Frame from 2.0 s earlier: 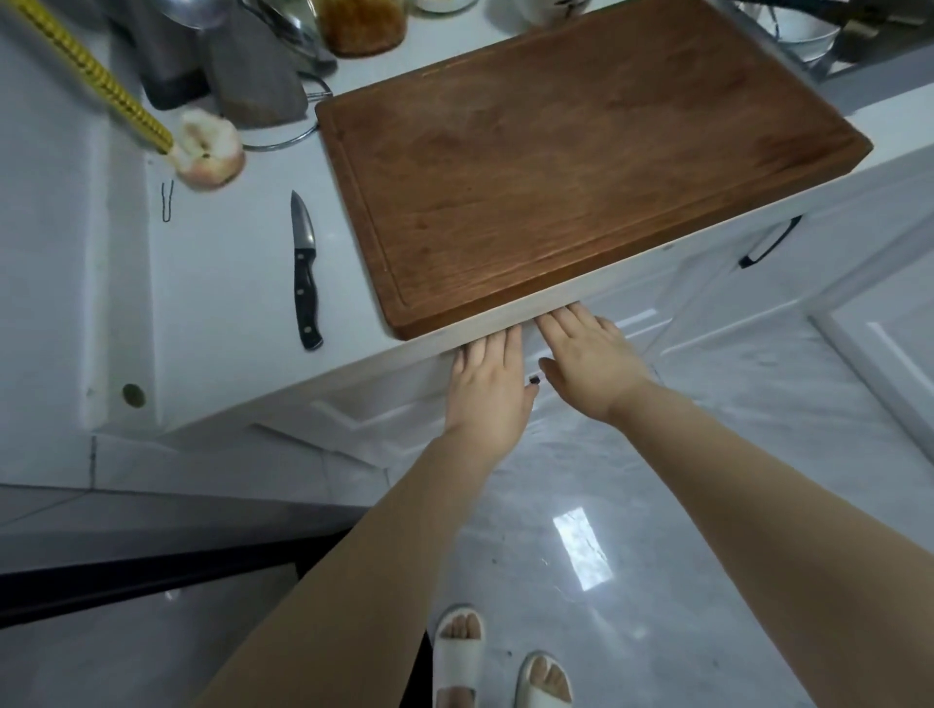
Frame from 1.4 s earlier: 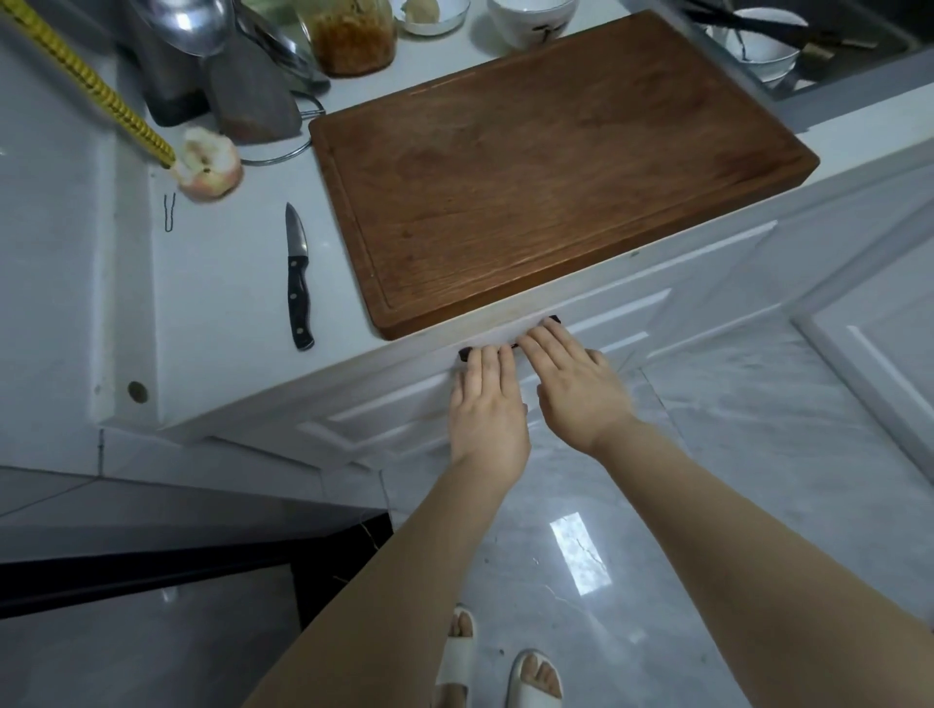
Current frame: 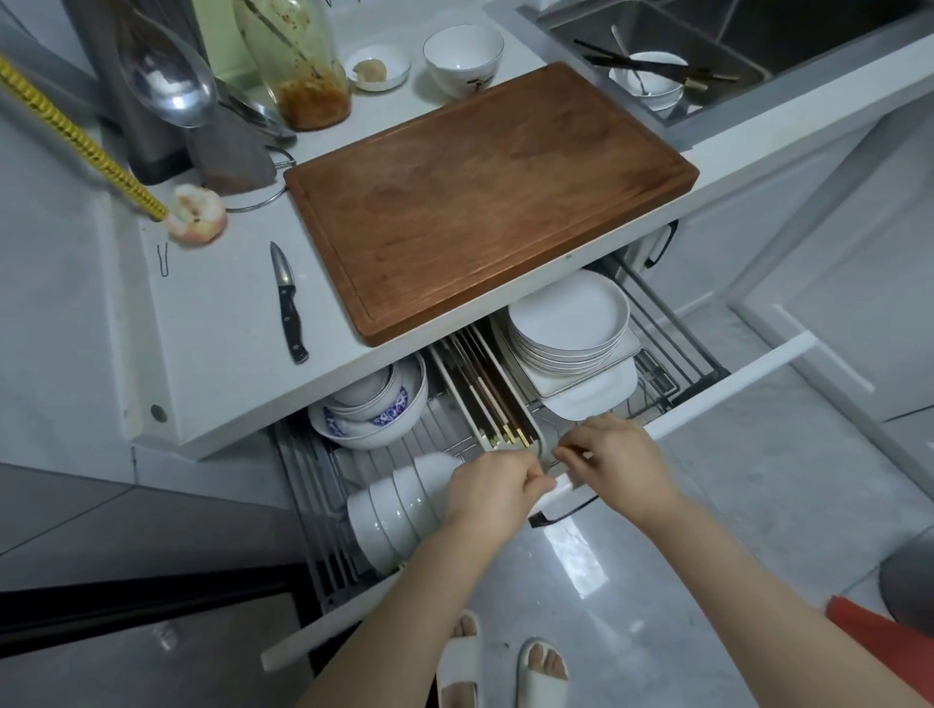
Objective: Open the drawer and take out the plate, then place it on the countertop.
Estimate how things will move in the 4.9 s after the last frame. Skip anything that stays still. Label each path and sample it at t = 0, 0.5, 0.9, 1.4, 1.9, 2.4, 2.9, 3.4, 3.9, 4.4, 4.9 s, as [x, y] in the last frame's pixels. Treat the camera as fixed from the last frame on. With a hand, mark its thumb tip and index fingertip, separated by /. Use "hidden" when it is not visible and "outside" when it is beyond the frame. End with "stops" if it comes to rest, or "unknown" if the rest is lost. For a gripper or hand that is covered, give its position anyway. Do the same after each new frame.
white drawer with wire dish rack: [511, 445] [528, 447] [537, 477] [564, 465] stops
round white plate: [568, 311] [568, 311] [568, 311] [568, 311] [620, 314] [629, 316] [715, 307] outside hidden hidden hidden
left hand: [552, 472]/[536, 480] [594, 520]/[588, 517] [603, 553]/[627, 532] [580, 419]/[571, 401] [558, 372]/[540, 360] [554, 374]/[545, 348] [608, 363]/[596, 323] [728, 328]/[697, 280] outside outside outside
right hand: [557, 449]/[561, 451] [592, 478]/[590, 477] [632, 514]/[636, 539] [636, 409]/[631, 385] [658, 374]/[670, 369] [665, 386]/[658, 379] [730, 397]/[725, 368] [914, 403]/[927, 374] outside outside outside

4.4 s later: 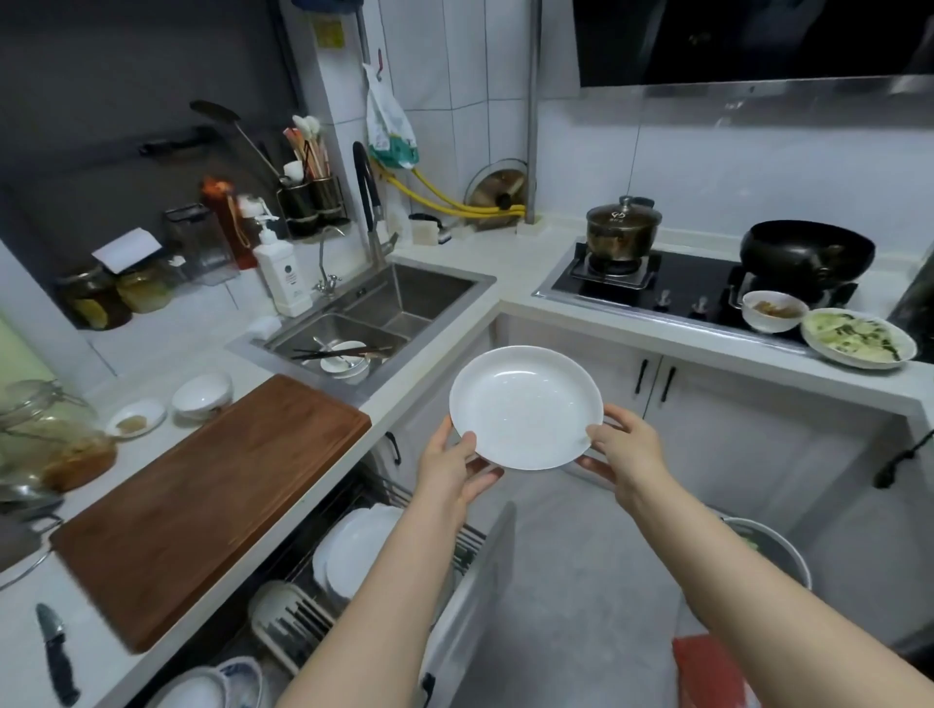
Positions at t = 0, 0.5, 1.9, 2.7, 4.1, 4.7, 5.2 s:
round white plate: [525, 407] [546, 365] [550, 265] [520, 239] [468, 240] [466, 253] [467, 255]
left hand: [481, 434]/[461, 410] [504, 387]/[485, 373] [520, 278]/[509, 273] [497, 245]/[492, 242] [441, 230]/[443, 234] [443, 245]/[449, 243] [442, 243]/[445, 250]
right hand: [589, 433]/[588, 405] [600, 393]/[603, 369] [582, 272]/[583, 258] [550, 243]/[548, 237] [491, 234]/[489, 231] [487, 245]/[484, 243] [486, 244]/[483, 244]

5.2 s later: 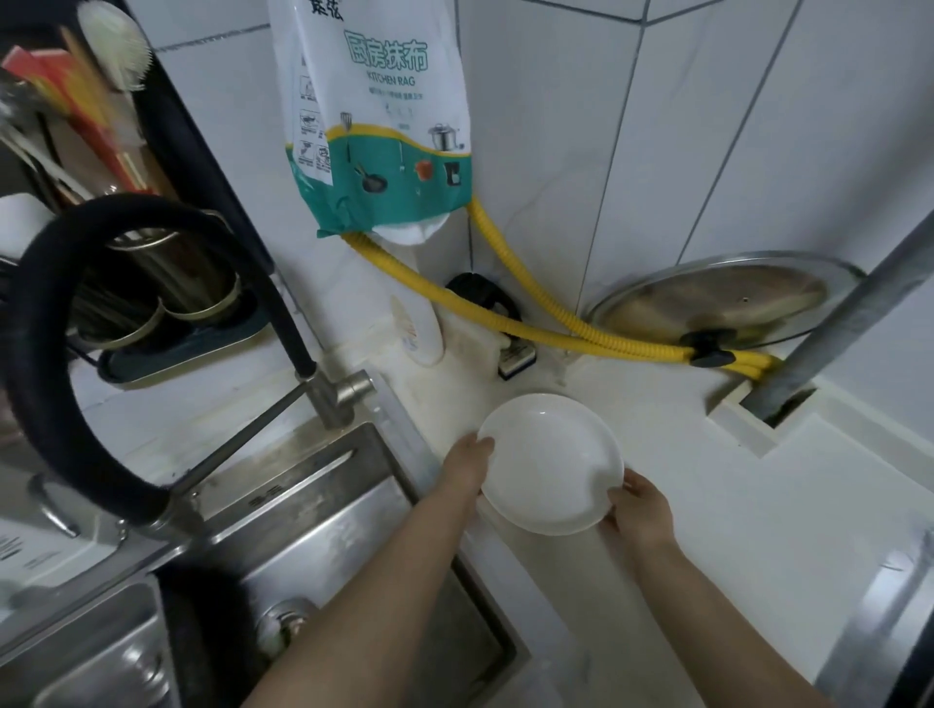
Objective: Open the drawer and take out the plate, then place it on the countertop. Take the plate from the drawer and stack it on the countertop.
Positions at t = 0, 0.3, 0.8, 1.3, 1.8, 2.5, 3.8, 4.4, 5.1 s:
left hand: [487, 438]/[495, 440] [485, 447]/[490, 449] [394, 567]/[395, 563] outside outside outside outside unknown
right hand: [608, 494]/[602, 467] [614, 491]/[623, 469] [440, 525]/[447, 492] outside outside outside outside outside outside

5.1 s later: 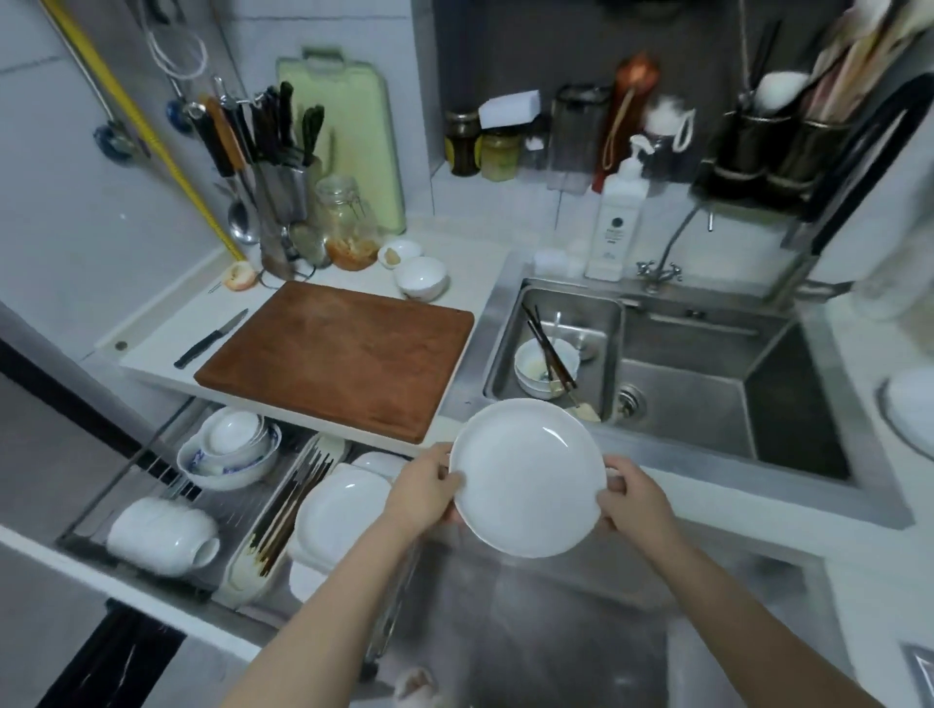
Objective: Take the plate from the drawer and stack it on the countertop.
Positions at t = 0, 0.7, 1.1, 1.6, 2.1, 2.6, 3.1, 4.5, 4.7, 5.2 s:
round white plate: [528, 477] [813, 465] [898, 428] outside outside outside outside outside stops
left hand: [458, 476]/[463, 449] [731, 429]/[726, 422] [812, 375]/[825, 375] [905, 346]/[907, 352] [925, 366]/[926, 372] [917, 373]/[921, 377] [917, 376]/[914, 377] [568, 396]/[554, 407] [498, 412]/[484, 423] [388, 474]/[379, 493]
right hand: [603, 499]/[590, 464] [917, 524]/[897, 491] outside outside outside outside outside [634, 383]/[635, 400] [537, 403]/[544, 400] [410, 451]/[417, 445]

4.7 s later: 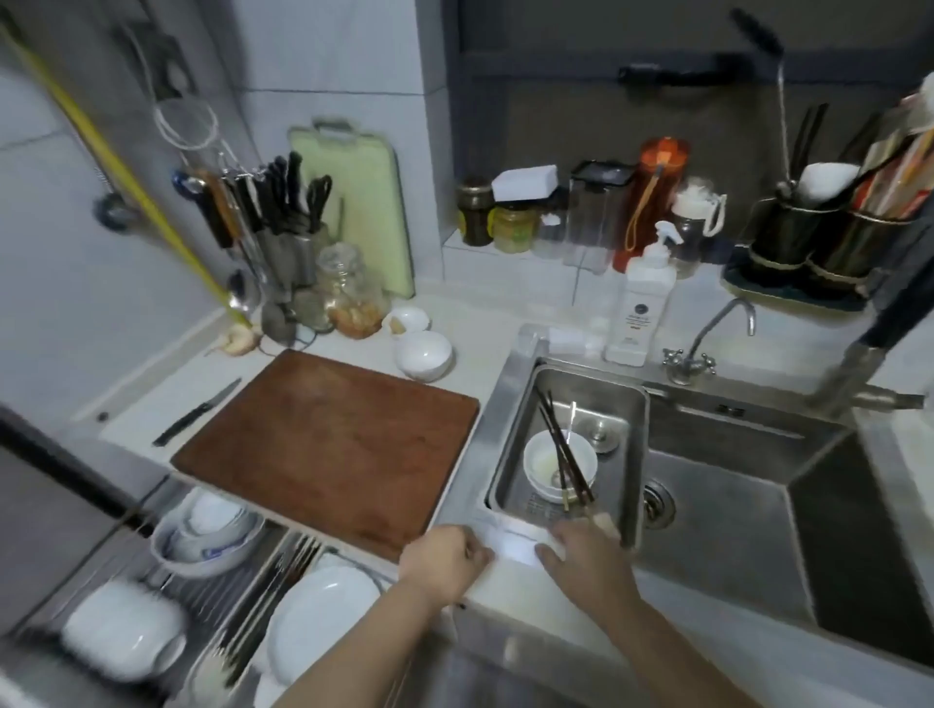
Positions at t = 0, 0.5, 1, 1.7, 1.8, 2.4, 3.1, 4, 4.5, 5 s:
round white plate: [321, 620] [321, 620] [321, 620] [319, 624] [320, 625] [306, 619] [309, 647] [681, 551] [909, 556] outside
left hand: [491, 546]/[475, 553] [355, 621]/[344, 641] [282, 645]/[277, 667] [265, 647]/[261, 627] [260, 649]/[260, 627] [238, 648]/[254, 628] [221, 689]/[244, 656] [590, 534]/[593, 517] [800, 499]/[817, 485] outside
right hand: [537, 540]/[546, 530] [382, 596]/[393, 581] [324, 634]/[344, 623] [364, 614]/[374, 614] [369, 611]/[376, 611] [368, 610]/[376, 592] [382, 638]/[391, 605] [764, 585]/[766, 564] outside outside

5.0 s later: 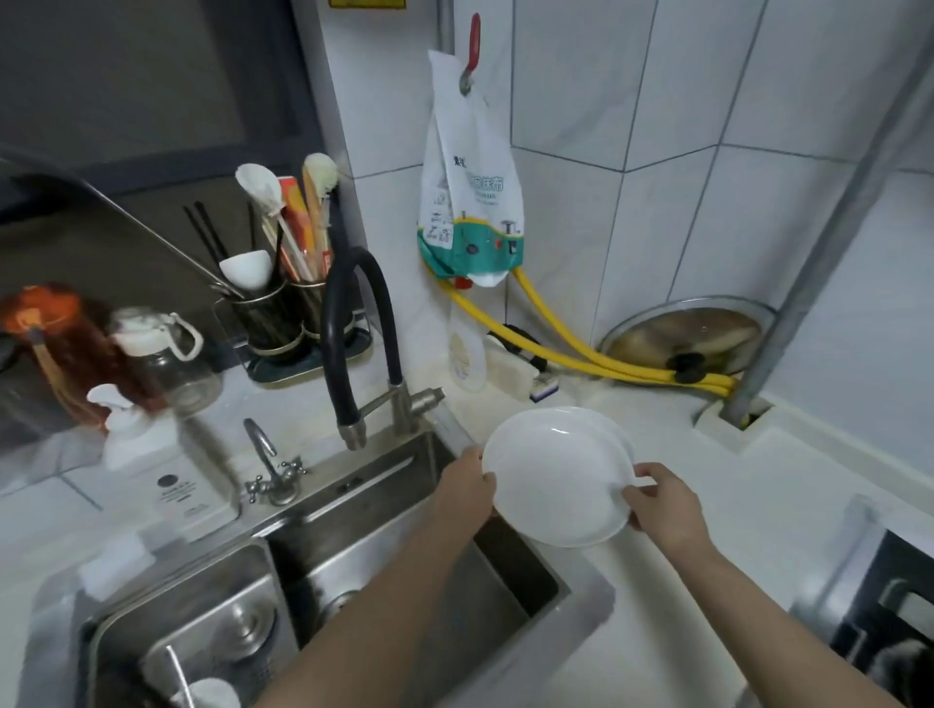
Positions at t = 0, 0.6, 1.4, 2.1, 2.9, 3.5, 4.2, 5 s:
round white plate: [559, 477] [581, 435] [578, 438] [580, 441] hidden hidden hidden hidden
left hand: [488, 469]/[488, 455] [521, 436]/[521, 429] [526, 438]/[520, 432] [481, 540]/[473, 533] outside outside outside outside
right hand: [626, 491]/[627, 476] [633, 446]/[630, 437] [632, 451]/[631, 443] [586, 510]/[595, 504] outside outside outside outside

